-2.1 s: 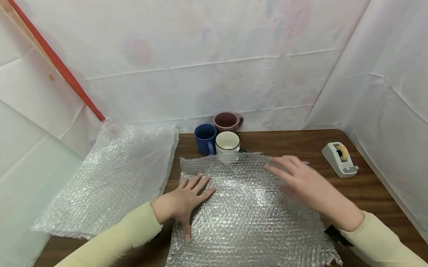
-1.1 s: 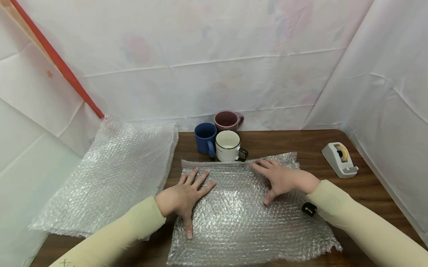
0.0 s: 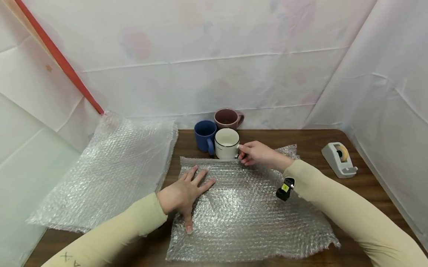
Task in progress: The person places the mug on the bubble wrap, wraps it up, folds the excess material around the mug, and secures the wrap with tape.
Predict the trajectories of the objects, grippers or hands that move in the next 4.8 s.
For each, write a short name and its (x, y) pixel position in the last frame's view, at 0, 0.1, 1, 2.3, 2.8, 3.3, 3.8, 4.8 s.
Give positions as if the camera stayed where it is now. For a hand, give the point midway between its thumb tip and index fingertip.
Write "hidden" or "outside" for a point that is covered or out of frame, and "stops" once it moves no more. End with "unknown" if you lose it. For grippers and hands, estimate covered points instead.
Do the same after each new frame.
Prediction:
white mug with black handle: (227, 144) (227, 144) (241, 173) (244, 180) stops
right hand: (234, 152) (235, 151) (253, 185) (258, 178) (259, 178) (258, 178) (257, 179) (297, 208)

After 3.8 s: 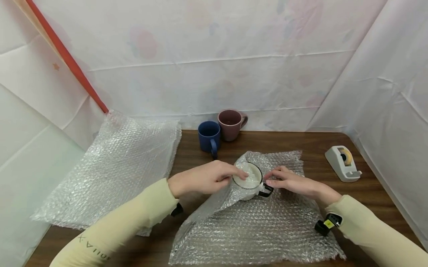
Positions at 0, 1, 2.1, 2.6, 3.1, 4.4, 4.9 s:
bubble wrap sheet: (253, 211) (252, 213) (236, 205) (236, 205) (235, 204) (235, 202) (230, 209)
right hand: (260, 180) (300, 211) (268, 178) (263, 173) (274, 169) (265, 162) (249, 178)

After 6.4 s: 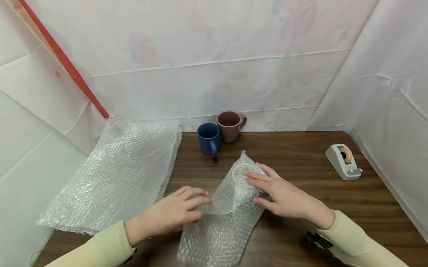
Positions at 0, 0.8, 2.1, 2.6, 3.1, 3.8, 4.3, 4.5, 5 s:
bubble wrap sheet: (229, 208) (243, 187) (250, 189) (251, 190) (251, 190) (252, 191) hidden hidden hidden
left hand: (192, 222) (225, 170) (243, 181) (242, 187) stops
right hand: (243, 191) (247, 192) (252, 172) (254, 173) (257, 176) (346, 162) (348, 163) (346, 165) (347, 168)

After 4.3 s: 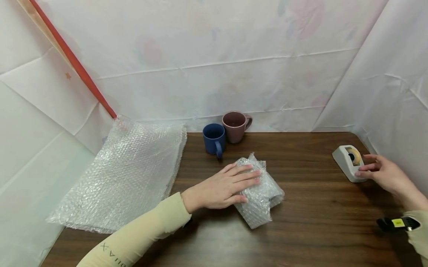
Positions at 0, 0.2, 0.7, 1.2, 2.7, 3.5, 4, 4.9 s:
strip of clear tape: hidden hidden (365, 167) (371, 167) (353, 182) (283, 172) (264, 171) (265, 168)
right hand: (356, 164) (354, 166) (355, 170) (373, 169) (342, 185) (280, 169) (258, 172) (258, 169)

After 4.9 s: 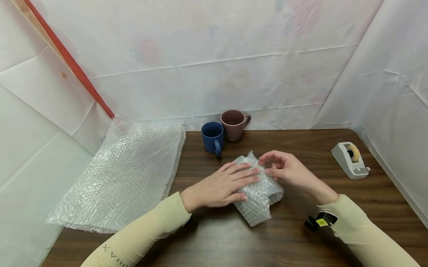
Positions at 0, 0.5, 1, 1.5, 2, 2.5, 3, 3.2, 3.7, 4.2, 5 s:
bubble wrap sheet: hidden hidden hidden (257, 191) (257, 190) (258, 190) (258, 190) (258, 191) (257, 190) (254, 189) (244, 185)
strip of clear tape: (263, 166) (269, 170) (270, 171) (261, 169) (260, 170) (262, 170) (264, 172) (264, 174) (264, 175) hidden hidden
right hand: (257, 167) (265, 173) (267, 171) (261, 173) (261, 174) (262, 174) (264, 177) (264, 180) (260, 181) (267, 173) (238, 191)

